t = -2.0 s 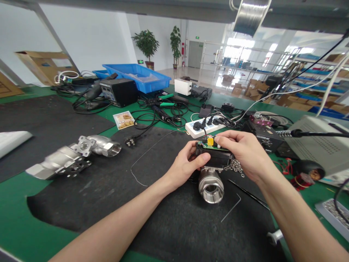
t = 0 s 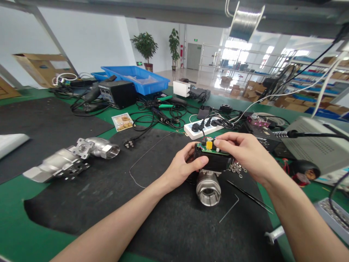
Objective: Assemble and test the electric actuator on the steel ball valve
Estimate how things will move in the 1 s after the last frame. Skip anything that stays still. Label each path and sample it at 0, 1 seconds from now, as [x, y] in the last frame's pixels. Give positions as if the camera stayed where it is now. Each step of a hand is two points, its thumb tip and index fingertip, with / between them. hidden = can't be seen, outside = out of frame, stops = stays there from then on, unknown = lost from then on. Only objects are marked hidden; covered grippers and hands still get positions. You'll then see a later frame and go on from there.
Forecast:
electric actuator with green circuit board on steel ball valve: [210, 168] [205, 182]
left hand: [208, 158]/[206, 145] [189, 229]/[199, 145]
right hand: [215, 142]/[212, 141] [211, 205]/[215, 157]

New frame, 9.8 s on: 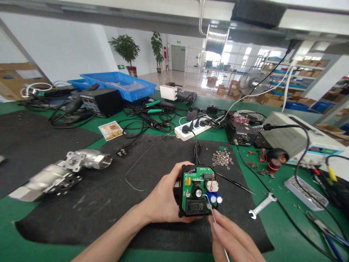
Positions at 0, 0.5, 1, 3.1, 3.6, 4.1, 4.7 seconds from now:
thin L-shaped hex key: [215, 221] hidden hidden hidden [217, 225] [222, 226] [226, 216]

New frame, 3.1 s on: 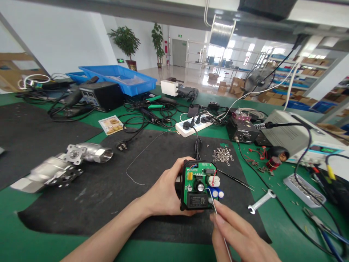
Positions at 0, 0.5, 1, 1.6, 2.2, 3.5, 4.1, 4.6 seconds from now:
thin L-shaped hex key: hidden [219, 219] [225, 219] [228, 210] [210, 167] [206, 168] stops

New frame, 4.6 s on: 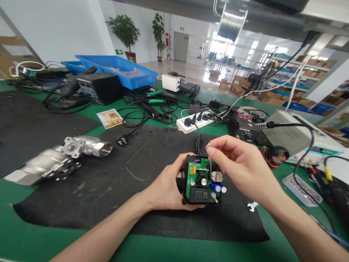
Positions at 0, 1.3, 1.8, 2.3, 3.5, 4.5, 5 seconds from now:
thin L-shaped hex key: [210, 167] [228, 212] [224, 216] [222, 220] [228, 214] [234, 211] [235, 210]
right hand: [208, 151]/[208, 153] [238, 228]/[226, 223] [232, 230]/[224, 223] [226, 230]/[222, 238] [232, 222]/[233, 229] [240, 219]/[238, 217] [238, 216]/[236, 214]

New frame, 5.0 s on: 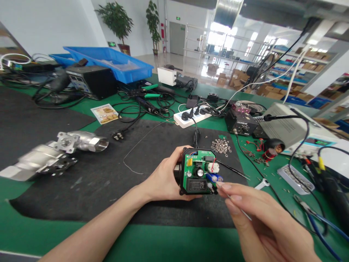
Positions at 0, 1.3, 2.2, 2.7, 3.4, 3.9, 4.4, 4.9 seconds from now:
electric actuator with green circuit board on steel ball valve: [197, 172] [197, 173] [198, 168] [196, 162] stops
thin L-shaped hex key: [229, 197] [225, 185] [225, 168] [225, 168] [218, 165] [216, 155] [211, 143] [204, 139]
left hand: [199, 196]/[195, 151] [198, 199]/[194, 152] [199, 196]/[194, 148] [195, 188]/[192, 140] stops
right hand: [232, 203]/[230, 200] [235, 192]/[228, 193] [222, 171]/[217, 168] [217, 167]/[210, 163] [216, 168]/[211, 168] [215, 160]/[210, 157] [208, 151]/[211, 150] [203, 125]/[209, 136]

